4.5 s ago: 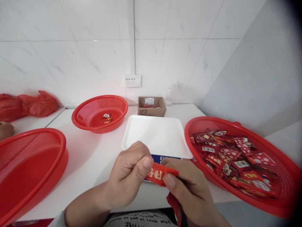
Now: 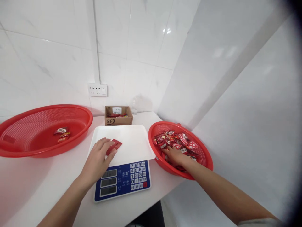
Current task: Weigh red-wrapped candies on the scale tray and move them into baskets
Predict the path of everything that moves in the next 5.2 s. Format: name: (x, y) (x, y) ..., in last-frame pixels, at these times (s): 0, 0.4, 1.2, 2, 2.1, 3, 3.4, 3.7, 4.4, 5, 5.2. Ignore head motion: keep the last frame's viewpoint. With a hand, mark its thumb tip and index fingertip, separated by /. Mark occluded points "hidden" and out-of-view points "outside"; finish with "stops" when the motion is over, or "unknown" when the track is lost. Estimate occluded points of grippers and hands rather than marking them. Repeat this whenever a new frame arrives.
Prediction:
dark red candy packet with gold lettering: (113, 147) (112, 147) (105, 145) stops
red candy packet with white dots: hidden hidden hidden (101, 136) (101, 136) (121, 149) (123, 148) (118, 149) stops
red candy packet with large white emblem: hidden hidden (172, 142) (127, 151) (124, 159) stops
red candy packet with oblong white label: hidden hidden hidden (131, 139) (131, 139) (130, 148) (131, 147) (133, 149) stops
left hand: (115, 150)/(115, 143) (112, 149)/(112, 143) (119, 147)/(120, 142) (100, 137)/(101, 135) (100, 137)/(101, 135) (116, 155)/(122, 157) (121, 160)/(127, 157) (120, 156)/(124, 156) (107, 142)/(109, 143) (110, 144)/(111, 144) (110, 144)/(112, 145)

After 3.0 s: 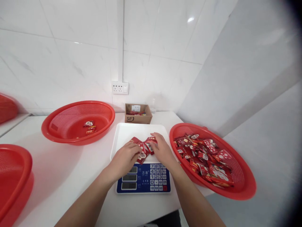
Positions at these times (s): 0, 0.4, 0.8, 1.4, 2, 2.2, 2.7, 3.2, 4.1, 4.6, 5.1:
red candy packet with round white logo: hidden hidden hidden hidden hidden hidden (184, 153) (147, 148) (142, 138) stops
red plastic basket: (8, 180) (8, 180) (8, 180) (8, 180) (8, 180) (8, 180) (8, 180) (8, 180) (8, 180) (8, 180) (70, 151)
left hand: (138, 152)/(144, 155) (143, 158)/(149, 157) (142, 155)/(146, 154) (132, 139)/(133, 141) (135, 141)/(135, 142) (135, 142)/(135, 142) (137, 144)/(138, 144) (143, 150)/(145, 151) (143, 159)/(144, 145) (103, 159)/(101, 145) (85, 174)/(85, 165)
right hand: (151, 141)/(149, 134) (151, 147)/(146, 143) (163, 148)/(159, 143) (190, 172)/(180, 170) (188, 172)/(181, 171) (185, 166)/(179, 166) (185, 151)/(181, 148) (150, 148)/(148, 146) (160, 152)/(153, 148) (168, 164)/(164, 160) (165, 162)/(161, 159)

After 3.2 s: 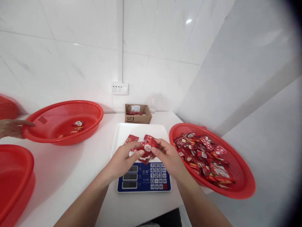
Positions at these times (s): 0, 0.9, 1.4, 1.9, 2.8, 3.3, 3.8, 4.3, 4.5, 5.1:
dark red candy packet with gold lettering: (132, 139) (132, 139) (132, 139) (132, 139) (132, 139) (131, 140) (114, 141) (96, 141) stops
red candy packet with white dots: (140, 146) (140, 146) (140, 146) (140, 146) (140, 146) (140, 146) (140, 146) (142, 147) (135, 141) (71, 161)
red candy packet with round white logo: (147, 147) (142, 138) stops
red plastic basket: (9, 181) (9, 181) (9, 181) (73, 150) (66, 142) stops
left hand: (143, 149)/(145, 150) (143, 158)/(144, 144) (104, 158)/(102, 144) (87, 173)/(86, 165) (135, 151)/(137, 137) (130, 149)/(137, 136) (102, 135)/(107, 126) (140, 150)/(144, 146) (131, 144)/(135, 139) (149, 161)/(152, 160)
right hand: (150, 146)/(148, 144) (160, 151)/(153, 147) (168, 162)/(164, 159) (165, 160)/(161, 158) (151, 165)/(146, 155) (146, 167)/(141, 157) (150, 162)/(144, 158) (151, 162)/(146, 157) (151, 162)/(146, 157) (152, 154)/(148, 158)

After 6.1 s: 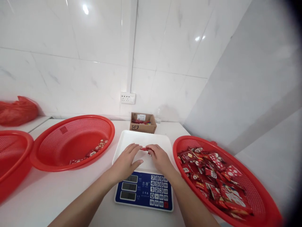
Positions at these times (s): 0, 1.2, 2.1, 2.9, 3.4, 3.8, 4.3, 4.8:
red candy packet with oblong white label: (146, 150) (130, 161) (88, 155) stops
red candy packet with pale lettering: (146, 149) (129, 163) hidden hidden hidden hidden hidden hidden
red candy packet with round white logo: (144, 149) (130, 150) (96, 139) stops
cream and maroon snack packet: hidden hidden hidden hidden hidden (199, 138) (142, 148) (140, 137)
small orange-red candy with yellow lettering: hidden hidden hidden hidden hidden hidden (138, 163) (148, 151)
pink-red cranberry candy with gold ends: hidden hidden hidden hidden hidden (202, 145) (146, 155) (167, 148)
red candy packet with white dots: hidden hidden hidden hidden hidden hidden (153, 181) (160, 171)
left hand: (142, 161)/(145, 149) (130, 143)/(132, 151) (128, 141)/(125, 130) (133, 145)/(132, 134) (132, 148)/(132, 135) (134, 150)/(135, 138) (135, 147)/(141, 150) (134, 133)/(132, 127)
right hand: (149, 150)/(144, 148) (141, 181)/(136, 167) (209, 163)/(208, 158) (190, 171)/(189, 154) (188, 160)/(188, 156) (194, 140)/(194, 146) (135, 153)/(136, 154) (157, 142)/(155, 139)

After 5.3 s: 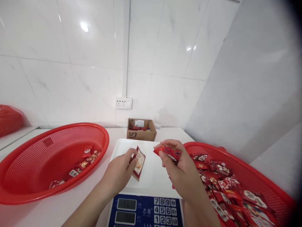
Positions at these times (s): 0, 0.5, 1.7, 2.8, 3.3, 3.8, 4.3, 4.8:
small orange-red candy with yellow lettering: (159, 151) (147, 162) (149, 171) hidden hidden (153, 178) stops
pink-red cranberry candy with gold ends: (171, 153) (164, 160) (169, 163) (150, 169) (153, 176) (151, 180) (150, 173) (149, 177)
red candy packet with white dots: (173, 183) (166, 190) (169, 194) (168, 192) (171, 201) (173, 201) stops
left hand: (136, 157)/(138, 157) (150, 166)/(153, 177) (144, 165)/(143, 190) (149, 174)/(150, 187) (152, 184)/(151, 191) (146, 183)/(145, 191) (144, 179)/(145, 176) (144, 177)/(142, 168)
right hand: (160, 149)/(160, 145) (150, 158)/(145, 155) (154, 162)/(159, 178) (158, 161)/(152, 144) (154, 174)/(154, 180) (153, 181)/(154, 191) (158, 172)/(153, 171) (165, 166)/(156, 163)

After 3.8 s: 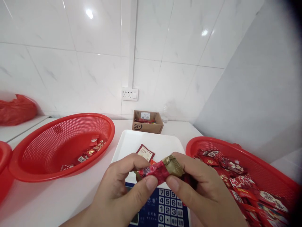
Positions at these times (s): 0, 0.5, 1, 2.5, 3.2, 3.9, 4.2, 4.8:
pink-red cranberry candy with gold ends: (159, 172) (158, 165) (158, 169) (155, 165) (153, 162) (155, 158) stops
red candy packet with white dots: (186, 197) (188, 198) (189, 196) hidden (189, 175) (171, 170) (158, 165) (161, 168)
left hand: (155, 174)/(153, 183) (152, 170)/(153, 167) (152, 168)/(150, 159) (156, 167)/(159, 167) (154, 166)/(154, 165) (168, 177)/(168, 178) (160, 171)/(173, 171) (162, 181)/(167, 185)
right hand: (162, 173)/(163, 184) (168, 164)/(162, 163) (176, 158)/(166, 154) (159, 166)/(169, 189) (179, 145)/(173, 147) (185, 146)/(175, 135) (165, 164)/(164, 169) (161, 167)/(165, 179)

